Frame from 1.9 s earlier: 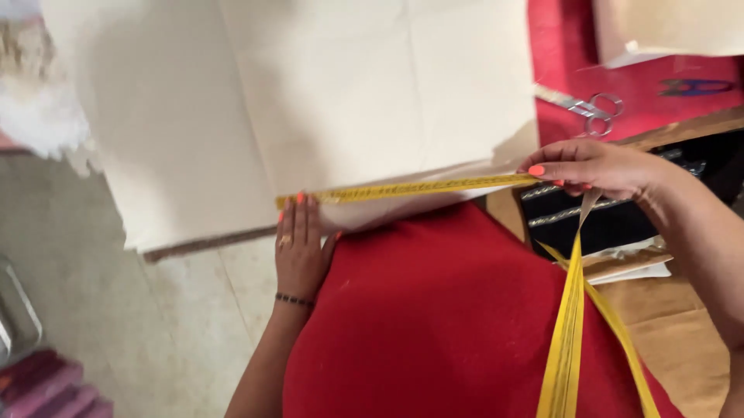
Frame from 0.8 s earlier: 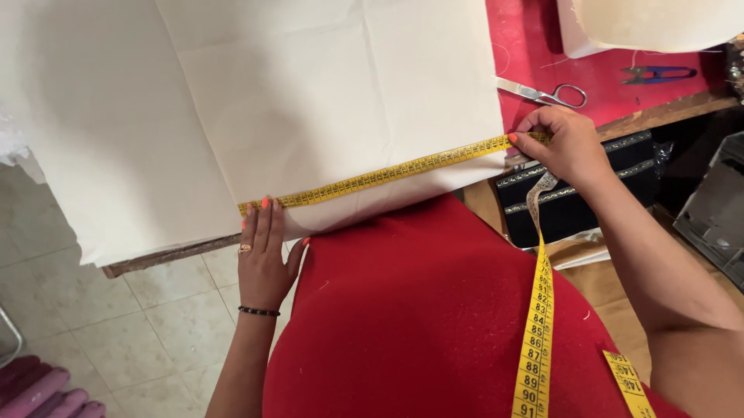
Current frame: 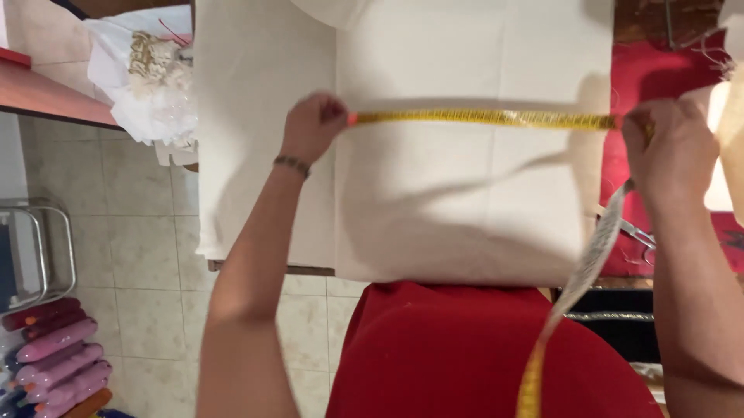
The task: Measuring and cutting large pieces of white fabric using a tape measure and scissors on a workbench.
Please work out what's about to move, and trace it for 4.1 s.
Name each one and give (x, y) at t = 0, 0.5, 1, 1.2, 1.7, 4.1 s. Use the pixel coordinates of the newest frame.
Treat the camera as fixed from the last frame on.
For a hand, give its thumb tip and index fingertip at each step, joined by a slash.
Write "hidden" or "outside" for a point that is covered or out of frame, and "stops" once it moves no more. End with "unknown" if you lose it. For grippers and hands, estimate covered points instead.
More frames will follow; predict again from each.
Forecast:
yellow tape measure: (482, 117) (477, 73) (469, 68) (467, 68) (466, 68) (206, 293)
left hand: (349, 119)/(343, 118) (408, 113)/(384, 76) (408, 111)/(387, 72) (408, 111)/(386, 73) (409, 111)/(385, 71) (346, 267)/(372, 258)
right hand: (632, 118)/(629, 119) (624, 61)/(636, 59) (618, 58)/(627, 58) (617, 59)/(625, 59) (616, 56)/(626, 59) (498, 393)/(505, 394)

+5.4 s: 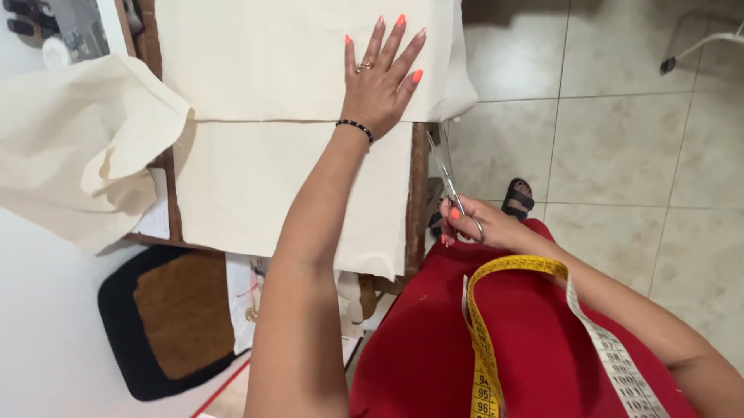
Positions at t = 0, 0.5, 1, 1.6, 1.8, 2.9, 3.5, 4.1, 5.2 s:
silver scissors: (450, 188) (438, 165) (425, 152) (428, 155) (427, 155) (429, 152) (448, 146) (461, 144) (489, 124)
large white fabric sheet: (296, 70) (296, 70) (296, 70) (296, 70) (296, 70) (296, 70) (296, 70) (294, 48) (279, 47)
left hand: (418, 73)/(422, 34) (413, 73)/(420, 35) (411, 71)/(418, 33) (409, 71)/(411, 31) (409, 71)/(409, 30) (409, 70)/(407, 28) (292, 62)/(260, 33) (194, 90)/(174, 79) (171, 122)/(181, 95)
right hand: (447, 211)/(448, 224) (414, 194)/(422, 201) (387, 176)/(401, 202) (390, 177)/(403, 197) (390, 178)/(402, 198) (392, 178)/(405, 197) (393, 179)/(406, 200) (398, 176)/(414, 206) (416, 169)/(431, 192)

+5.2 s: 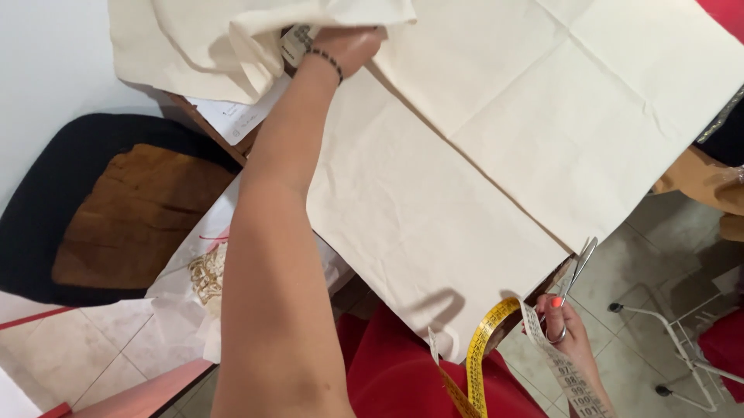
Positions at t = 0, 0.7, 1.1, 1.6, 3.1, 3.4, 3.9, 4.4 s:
left hand: (348, 55)/(378, 44) (378, 58)/(385, 53) (602, 213)/(627, 187) (601, 211)/(623, 181) stops
right hand: (556, 297)/(534, 317) (539, 293)/(524, 313) (538, 292)/(528, 310) (546, 284)/(529, 303) (547, 284)/(529, 304) (543, 282)/(527, 305) (531, 284)/(526, 309) (551, 303)/(522, 325)

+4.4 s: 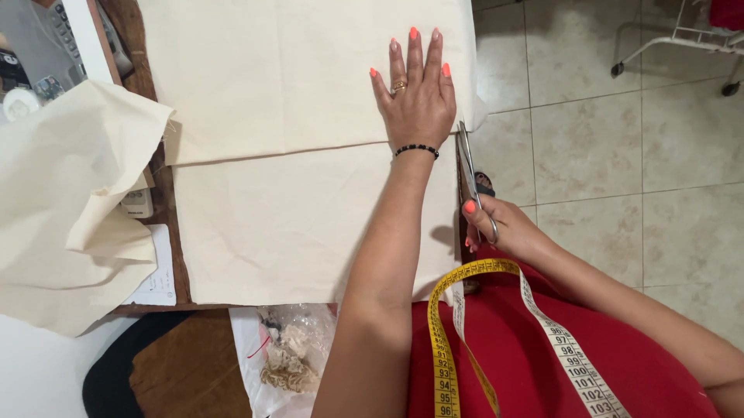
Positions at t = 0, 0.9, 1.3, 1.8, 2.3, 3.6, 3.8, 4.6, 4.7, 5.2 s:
silver scissors: (471, 180) (465, 142) (466, 144) (463, 123) (464, 112) (458, 68) (458, 71) (460, 27) stops
left hand: (445, 73)/(435, 34) (441, 82)/(438, 43) (440, 82)/(437, 42) (440, 83)/(438, 44) (440, 83)/(437, 43) (439, 82)/(435, 42) (438, 83)/(435, 41) (439, 81)/(433, 46) (439, 81)/(432, 48) (431, 84)/(426, 47)
right hand: (465, 203)/(473, 231) (447, 167)/(459, 190) (447, 167)/(462, 191) (445, 146)/(461, 175) (443, 133)/(459, 162) (435, 83)/(445, 122) (433, 86)/(444, 126) (433, 40)/(447, 92) (434, 39)/(448, 88) (430, 39)/(445, 83)

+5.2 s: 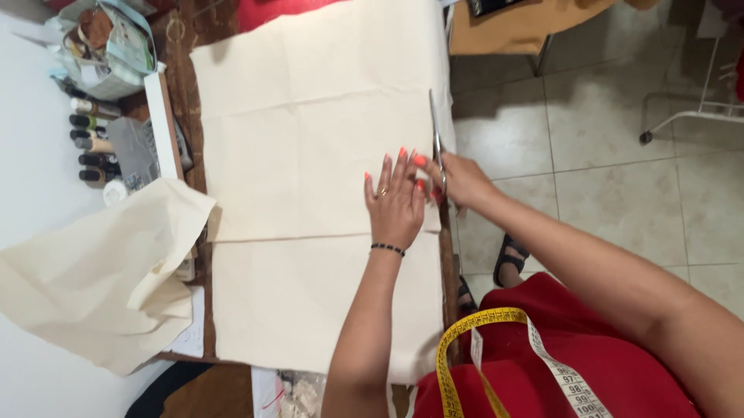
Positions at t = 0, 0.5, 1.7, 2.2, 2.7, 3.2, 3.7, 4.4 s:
silver scissors: (437, 144) (437, 142) (428, 109) (424, 93) (427, 87) (429, 69) (429, 63) (429, 47)
left hand: (419, 187)/(416, 156) (425, 99)/(425, 71) (419, 100)/(417, 69) (413, 107)/(413, 67) (414, 105)/(415, 67) (414, 103)/(416, 66) (417, 30)/outside (416, 32)/(411, 3)
right hand: (411, 159)/(432, 186) (411, 154)/(431, 183) (403, 122)/(426, 151) (401, 104)/(422, 139) (405, 100)/(423, 134) (406, 83)/(425, 118) (411, 78)/(427, 112) (413, 66)/(431, 93)

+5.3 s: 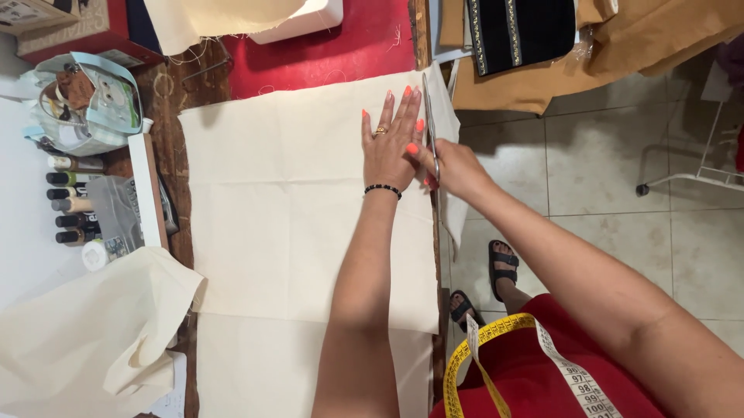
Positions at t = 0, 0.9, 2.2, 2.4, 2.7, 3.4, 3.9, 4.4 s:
silver scissors: (430, 128) (433, 128) (430, 116) (460, 127) outside outside stops
white fabric offcut: (450, 139) (456, 117) (471, 98) (479, 69) (505, 70) outside outside outside
left hand: (421, 126)/(417, 92) (438, 64)/(429, 63) (436, 80)/(433, 73) (445, 37)/(438, 37) (496, 84)/(502, 92) outside outside outside
right hand: (407, 146)/(425, 176) (412, 137)/(440, 159) (412, 131)/(432, 151) (466, 159)/(479, 153) (553, 12)/outside outside unknown

